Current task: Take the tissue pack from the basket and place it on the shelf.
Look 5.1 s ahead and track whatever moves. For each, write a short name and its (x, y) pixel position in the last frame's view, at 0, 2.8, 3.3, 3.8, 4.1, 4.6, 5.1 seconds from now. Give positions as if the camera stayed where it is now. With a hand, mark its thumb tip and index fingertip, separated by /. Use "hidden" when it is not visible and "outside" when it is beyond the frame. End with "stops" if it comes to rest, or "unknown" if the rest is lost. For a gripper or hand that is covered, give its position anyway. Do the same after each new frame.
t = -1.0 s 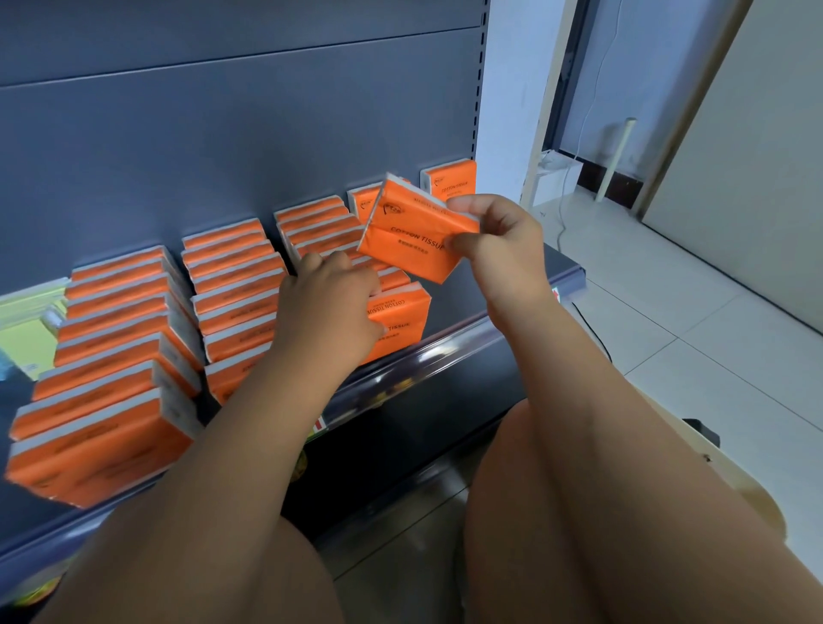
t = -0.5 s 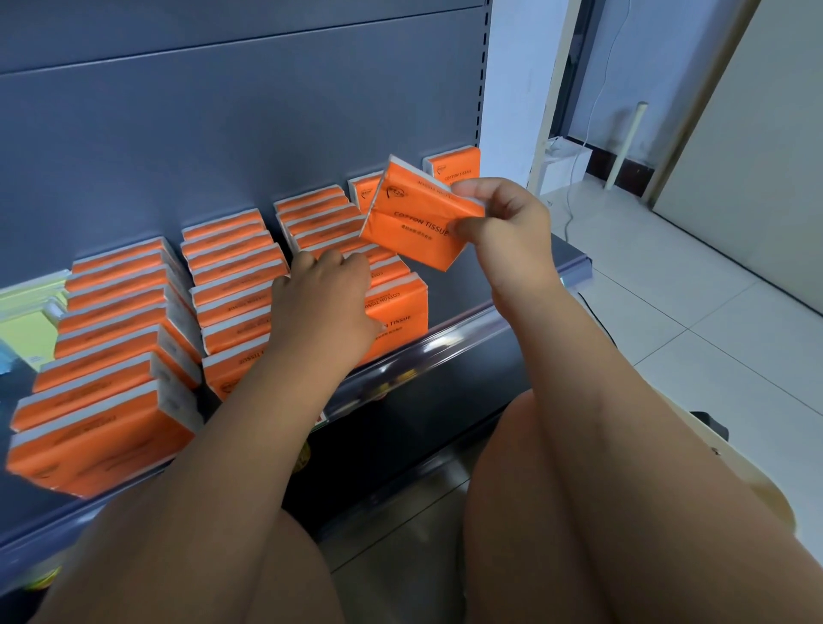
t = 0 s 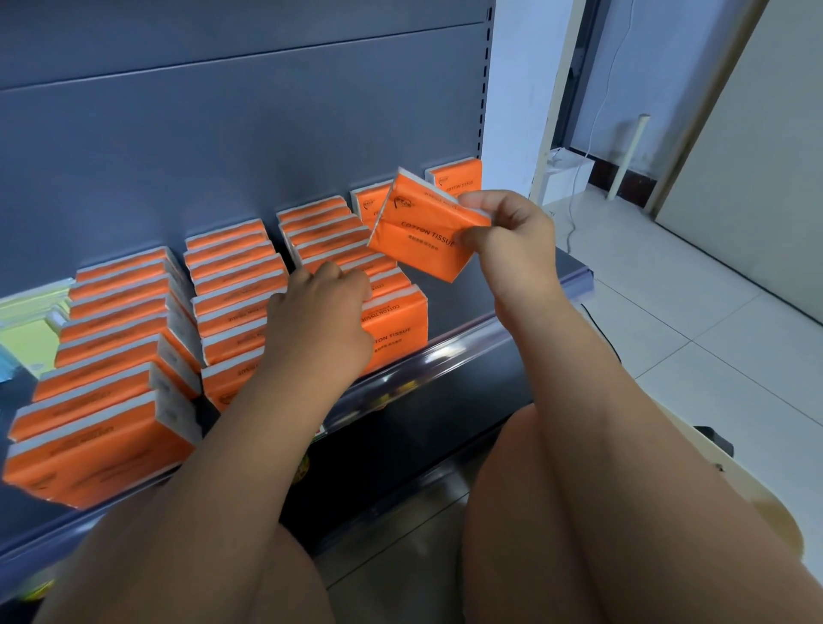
orange tissue pack: (426, 228) (394, 221) stops
right hand: (466, 234)/(460, 205) (425, 203)/(423, 186) (424, 204)/(425, 185) (430, 192)/(435, 179) (445, 152)/(437, 175) (613, 222)/(617, 210) (742, 366)/(733, 364)

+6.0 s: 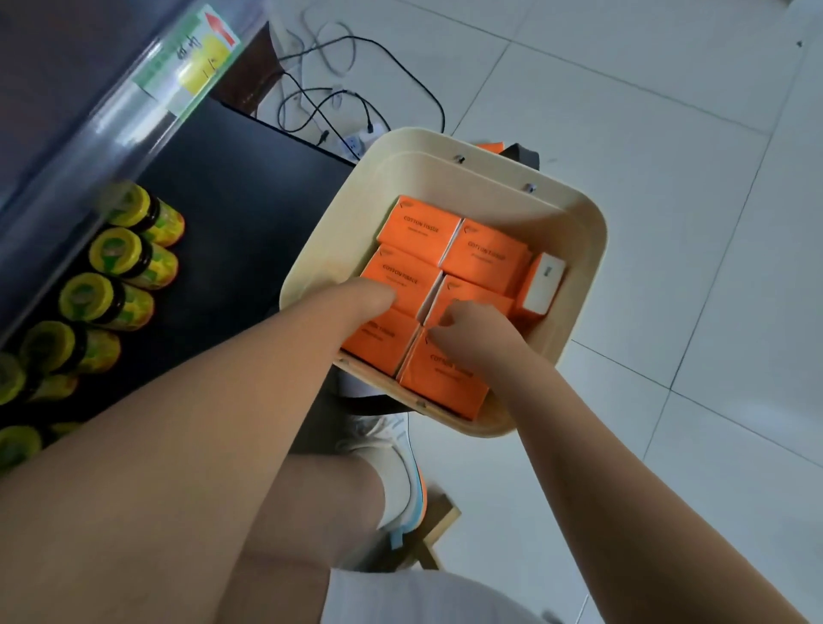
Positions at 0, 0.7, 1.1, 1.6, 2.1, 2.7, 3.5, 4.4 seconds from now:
orange tissue pack: (381, 340) (379, 335) (352, 258) outside hidden outside outside outside
orange tissue pack: (445, 377) (445, 365) (432, 252) outside hidden outside outside outside
left hand: (394, 297)/(398, 315) (376, 336)/(371, 319) (345, 254)/(356, 230) outside unknown
right hand: (436, 326)/(442, 336) (468, 350)/(450, 330) (459, 246)/(433, 207) outside unknown

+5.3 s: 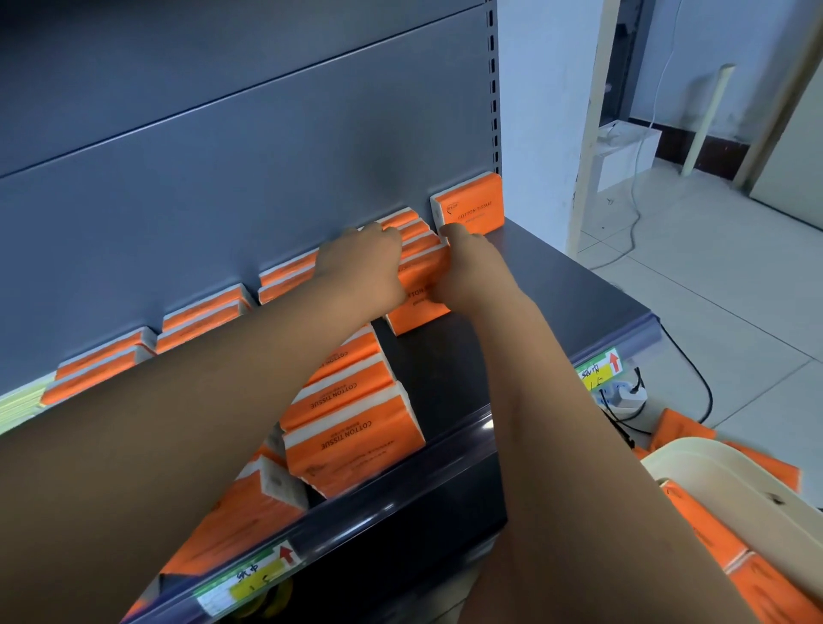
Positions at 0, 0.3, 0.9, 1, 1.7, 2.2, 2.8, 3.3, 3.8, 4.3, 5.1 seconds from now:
orange tissue pack: (627, 557) (627, 557) (627, 557) (627, 557) (627, 557) (627, 557) (630, 590) (644, 597) (596, 529) (533, 436) (460, 313)
orange tissue pack: (727, 565) (727, 565) (727, 565) (727, 565) (727, 565) (727, 565) (689, 538) (698, 545) (718, 495) (662, 339) (566, 254)
left hand: (391, 286)/(387, 256) (419, 273)/(395, 248) (567, 326)/(516, 290) (636, 366)/(576, 298) (788, 616)/(719, 544) (697, 612)/(692, 620) (648, 603)/(623, 573) (666, 593)/(670, 558) (607, 553)/(633, 522) (503, 474)/(518, 429) (420, 320)/(426, 299)
right hand: (439, 281)/(441, 237) (435, 266)/(443, 235) (613, 342)/(639, 297) (673, 378)/(699, 324) outside outside/(782, 604) (688, 568)/(737, 538) (716, 584)/(715, 544) (763, 516)/(769, 468) (747, 361)/(756, 293) (623, 262)/(623, 204)

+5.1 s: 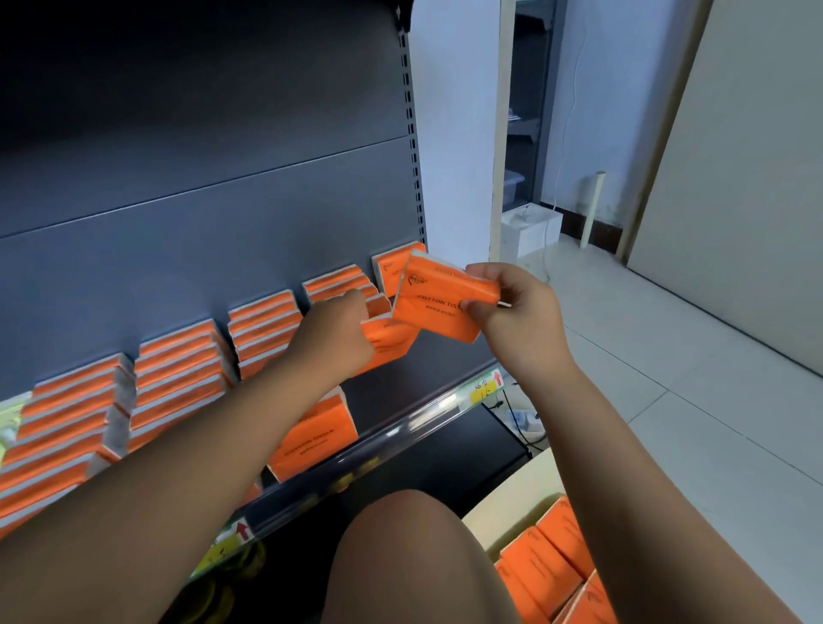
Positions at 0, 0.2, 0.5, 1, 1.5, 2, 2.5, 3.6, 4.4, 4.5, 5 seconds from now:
orange tissue pack: (386, 341) (372, 336) (373, 339) (364, 338) (375, 320) (374, 331) stops
orange tissue pack: (445, 299) (444, 313) (438, 320) (417, 350) (389, 354) (379, 357) (370, 349) stops
orange tissue pack: outside outside outside outside outside outside outside outside outside outside (604, 616)
orange tissue pack: (658, 588) (658, 588) (658, 588) (658, 588) (658, 588) (658, 588) (658, 588) (658, 588) (632, 579) (634, 581) (623, 558)
left hand: (354, 342)/(359, 327) (338, 335)/(347, 320) (343, 341)/(341, 323) (335, 339)/(333, 318) (381, 337)/(363, 328) (369, 347)/(359, 326) (471, 369)/(453, 343) (604, 578)/(585, 576) outside/(588, 611) outside/(584, 610) (590, 600)/(591, 564)
right hand: (473, 304)/(468, 271) (473, 316)/(465, 287) (464, 320)/(455, 296) (444, 342)/(434, 314) (416, 342)/(409, 323) (408, 343)/(404, 329) (485, 372)/(493, 347) (655, 592)/(658, 577) (645, 605)/(661, 587) (647, 607)/(666, 587) (640, 581)/(628, 553)

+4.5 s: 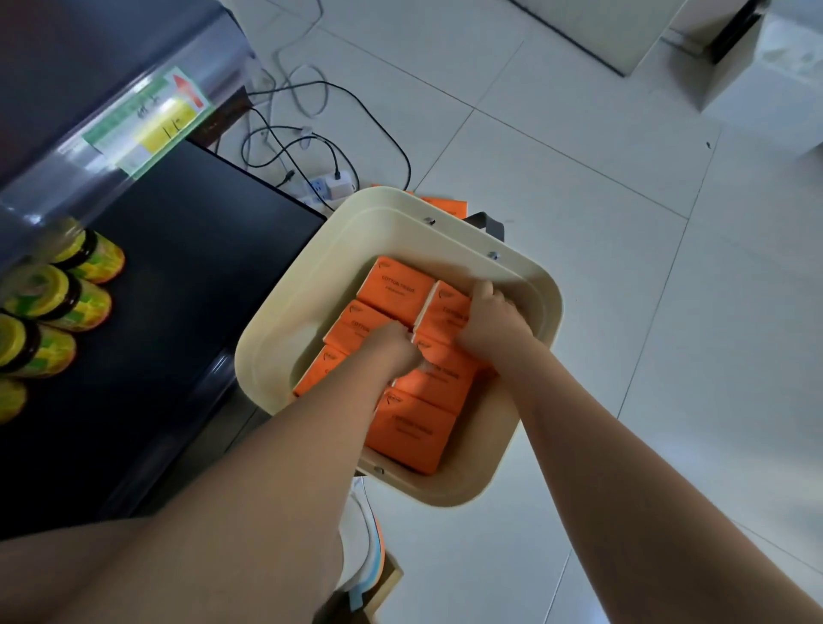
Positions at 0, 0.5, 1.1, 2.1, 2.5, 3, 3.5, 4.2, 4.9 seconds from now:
orange tissue pack: (437, 374) (425, 354) (268, 243) outside outside outside outside outside hidden
orange tissue pack: (446, 314) (431, 295) (294, 118) outside outside outside outside outside outside
left hand: (432, 366)/(411, 352) (411, 346)/(409, 312) (228, 237)/(231, 181) outside outside outside outside outside outside
right hand: (463, 326)/(478, 302) (454, 309)/(442, 287) (333, 126)/(304, 67) unknown

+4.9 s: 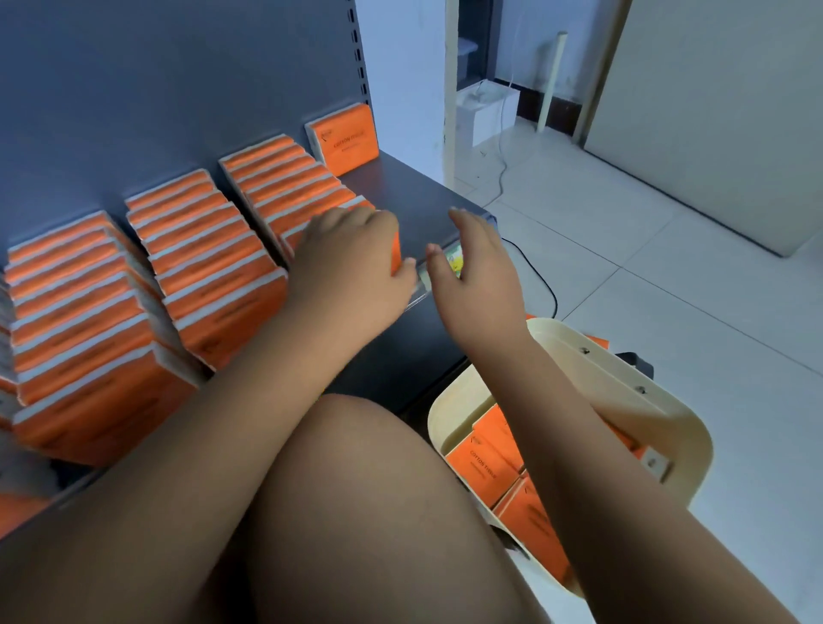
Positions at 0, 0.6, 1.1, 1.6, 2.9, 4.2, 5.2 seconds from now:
orange tissue pack: (534, 525) (534, 525) (534, 525) (560, 532) (528, 374) (381, 131) (358, 129)
orange tissue pack: (651, 463) (651, 463) (651, 463) (638, 482) (685, 294) (472, 35) (395, 121)
left hand: (407, 257)/(388, 232) (565, 361)/(551, 346) (571, 467)/(553, 455) (549, 520)/(551, 499) (522, 374)/(516, 348) (384, 135)/(367, 118) (330, 132)/(339, 122)
right hand: (436, 245)/(454, 211) (602, 341)/(617, 320) (655, 435)/(654, 430) (607, 482)/(625, 471) (611, 345)/(661, 270) (476, 146)/(495, 72) (420, 161)/(407, 123)

